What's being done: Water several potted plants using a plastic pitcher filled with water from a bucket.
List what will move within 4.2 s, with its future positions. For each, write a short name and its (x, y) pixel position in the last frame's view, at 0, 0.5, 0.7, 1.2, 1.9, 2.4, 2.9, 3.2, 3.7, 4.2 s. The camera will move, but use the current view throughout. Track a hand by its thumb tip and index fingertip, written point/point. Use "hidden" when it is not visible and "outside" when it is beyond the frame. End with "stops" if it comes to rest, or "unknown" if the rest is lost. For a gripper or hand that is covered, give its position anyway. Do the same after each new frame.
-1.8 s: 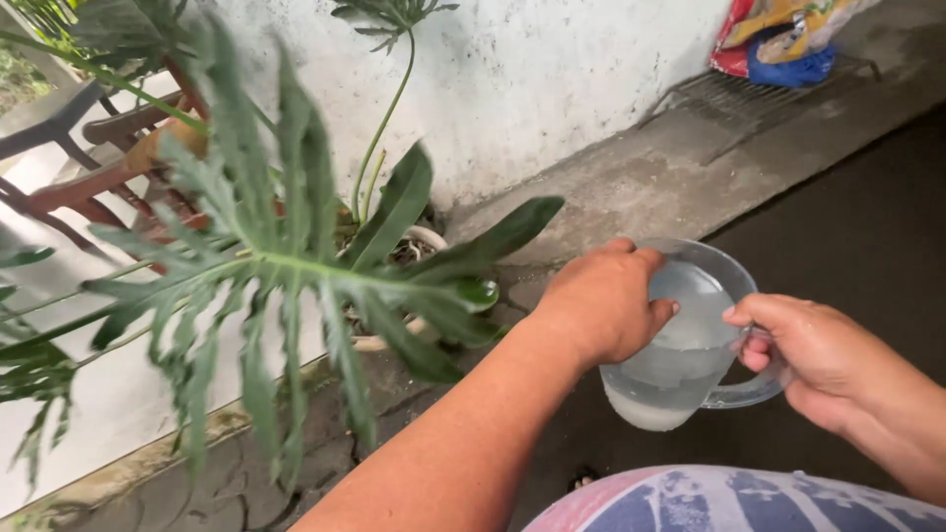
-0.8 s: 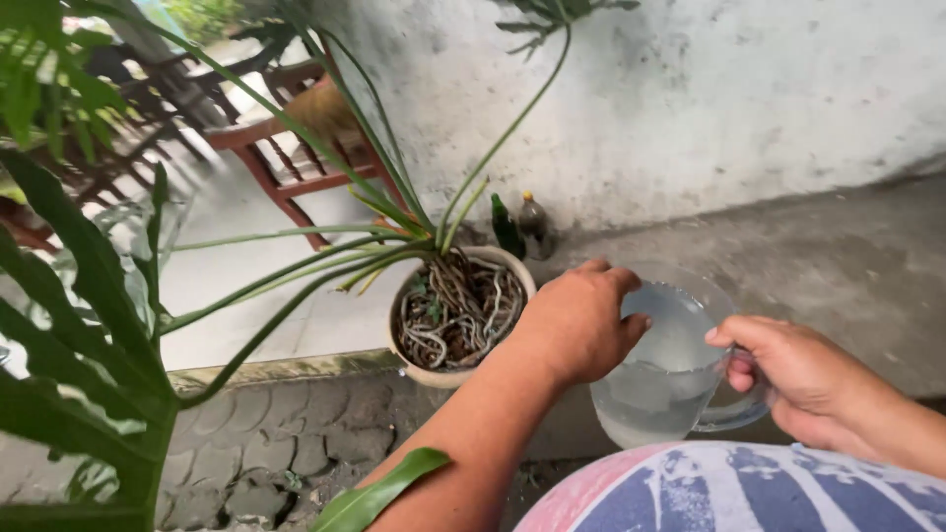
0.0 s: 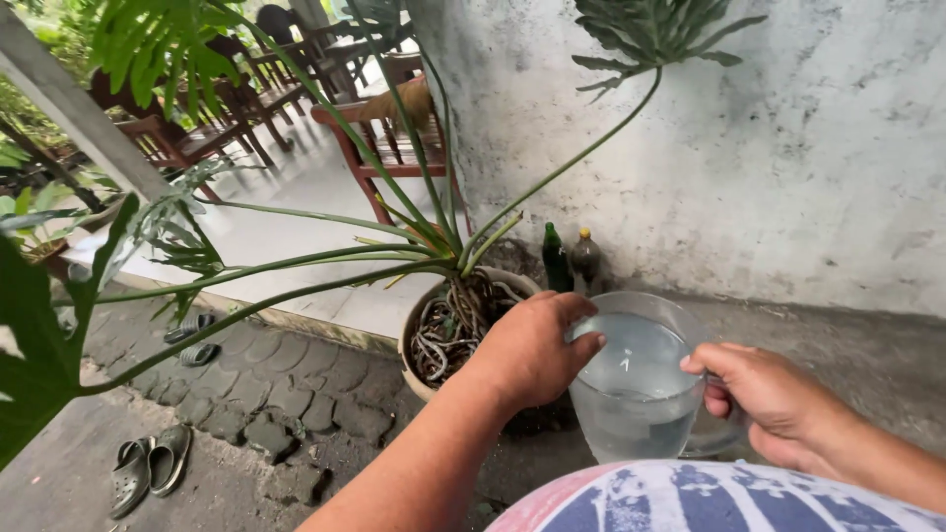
clear plastic pitcher: (639, 378) (609, 326) (583, 320) (525, 311) (490, 255) (465, 240) (481, 259) (483, 253) (461, 235) (478, 247)
left hand: (600, 340)/(590, 309) (582, 287)/(576, 268) (556, 276)/(555, 263) (485, 257)/(485, 261) (463, 251)/(463, 247) (467, 269)/(475, 257) (453, 251)/(451, 247) (459, 270)/(458, 278) (465, 262)/(467, 268) (462, 273)/(467, 277)
right hand: (692, 361)/(706, 377) (665, 316)/(673, 330) (637, 311)/(647, 325) (546, 285)/(558, 302) (517, 239)/(520, 247) (460, 217)/(474, 233) (506, 240)/(510, 249) (483, 226)/(503, 247) (476, 216)/(483, 225) (494, 227)/(502, 236)

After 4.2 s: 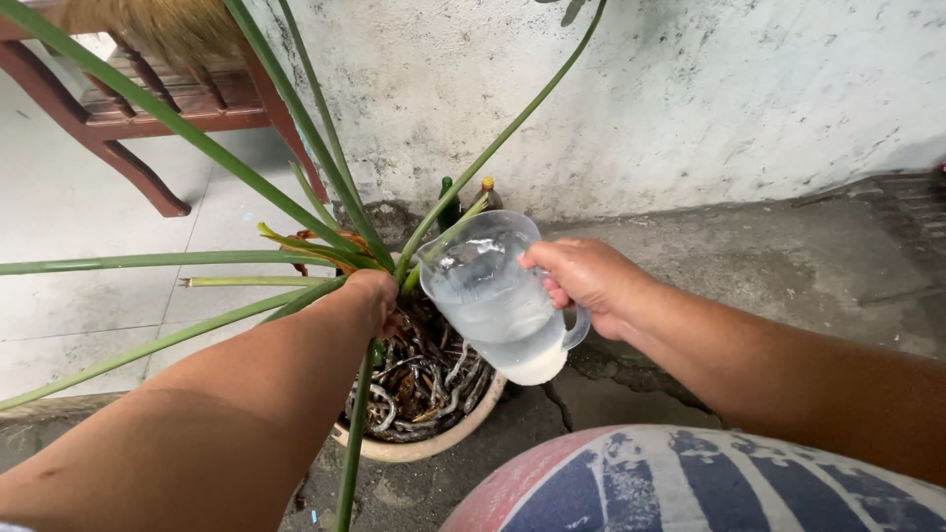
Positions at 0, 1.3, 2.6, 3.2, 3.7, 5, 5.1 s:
clear plastic pitcher: (498, 297) (560, 313) (506, 312) (485, 324) (489, 326) (535, 348) (536, 341)
left hand: (386, 292)/(395, 296) (346, 264)/(336, 269) (379, 272)/(379, 274) (409, 309)/(405, 317) (382, 317)/(391, 323) (381, 307)/(350, 293) (387, 286)/(374, 269)
right hand: (524, 262)/(533, 272) (533, 261)/(565, 278) (463, 282)/(515, 280) (486, 271)/(515, 286) (473, 269)/(510, 283) (511, 291)/(550, 305) (500, 286)/(537, 299)

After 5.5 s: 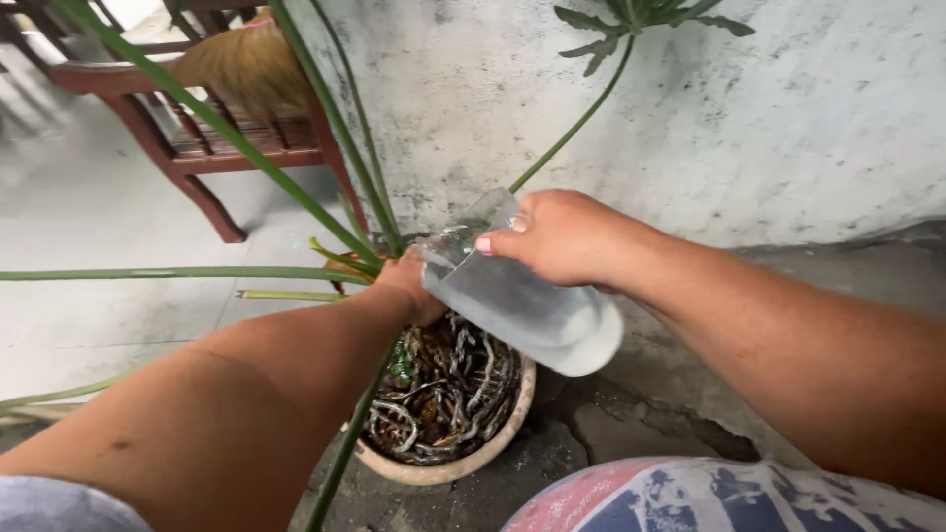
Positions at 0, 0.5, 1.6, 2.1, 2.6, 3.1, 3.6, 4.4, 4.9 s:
clear plastic pitcher: (517, 290) (593, 341) (627, 369) (616, 344) (601, 357) (496, 307) (552, 339) (479, 318) (543, 302)
left hand: (449, 290)/(455, 268) (441, 335)/(439, 301) (429, 336)/(421, 304) (434, 340)/(425, 317) (435, 330)/(422, 310) (405, 278)/(396, 283) (393, 297)/(388, 300) (350, 323)/(339, 316) (351, 340)/(340, 357)
right hand: (481, 245)/(526, 245) (570, 294)/(601, 313) (585, 322)/(614, 330) (588, 291)/(626, 304) (557, 309)/(592, 312) (476, 279)/(518, 278) (516, 289)/(553, 298) (477, 244)/(506, 267) (521, 244)/(557, 260)

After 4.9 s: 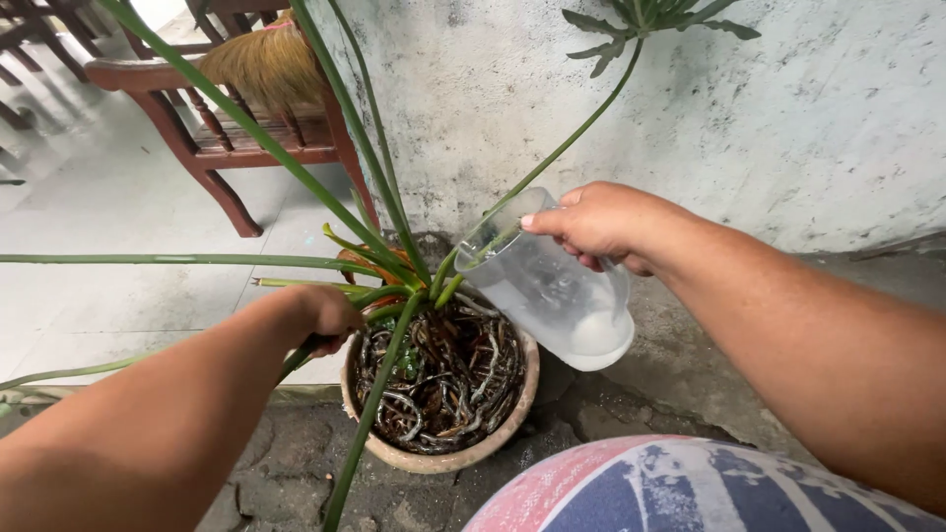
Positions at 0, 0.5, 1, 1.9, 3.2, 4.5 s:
clear plastic pitcher: (544, 281) (560, 288) (500, 255) (539, 299) (539, 323) (501, 334)
left hand: (361, 322)/(351, 337) (384, 294)/(365, 275) (409, 278)/(399, 249) (401, 254)/(386, 243) (371, 278)/(364, 274) (302, 317)/(283, 340)
right hand: (525, 225)/(559, 241) (487, 235)/(527, 205) (505, 206)/(535, 228) (530, 254)/(553, 271) (529, 290)/(550, 307) (475, 295)/(508, 307)

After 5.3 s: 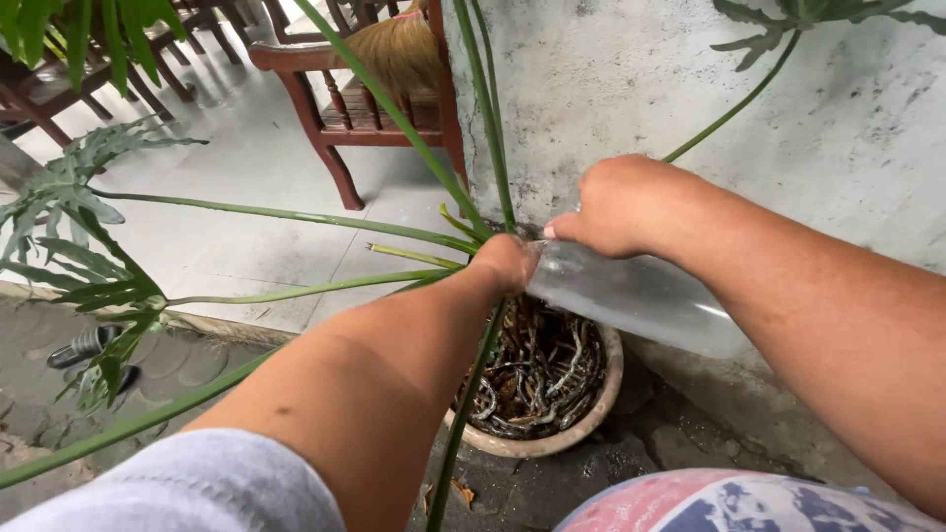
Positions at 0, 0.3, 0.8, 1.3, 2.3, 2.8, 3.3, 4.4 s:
clear plastic pitcher: (633, 293) (593, 285) (636, 296) (585, 282) (588, 282) (609, 266) (609, 291) (634, 248)
left hand: (533, 253)/(531, 259) (497, 272)/(497, 271) (514, 295)/(480, 264) (488, 288)/(489, 275) (474, 295)/(467, 292) (542, 324)/(499, 279) (511, 324)/(492, 294) (539, 273)/(545, 251)
right hand: (551, 237)/(608, 223) (598, 239)/(624, 264) (555, 253)/(600, 235) (583, 238)/(614, 259) (525, 252)/(564, 238) (596, 218)/(623, 239) (594, 234)/(625, 256) (569, 195)/(627, 197)

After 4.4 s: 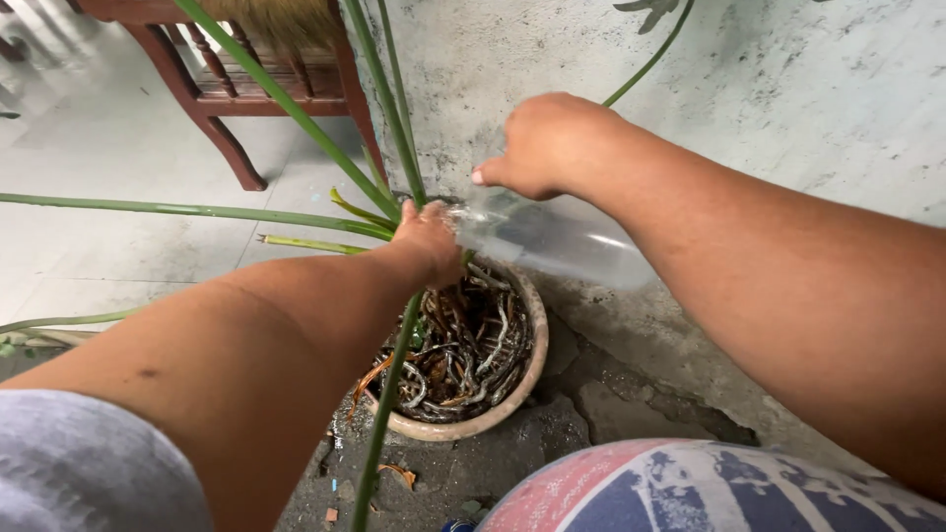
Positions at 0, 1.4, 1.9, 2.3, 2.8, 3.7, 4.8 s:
clear plastic pitcher: (550, 236) (590, 179) (614, 210) (581, 296) (601, 451) hidden hidden
left hand: (457, 263)/(463, 237) (472, 252)/(473, 264) (482, 233)/(483, 260) (526, 239)/(537, 262) (518, 388)/(518, 395) unknown
right hand: (477, 181)/(540, 180) (485, 252)/(505, 222) (516, 259)/(535, 237) (602, 260)/(615, 290) (652, 473)/(657, 482) unknown

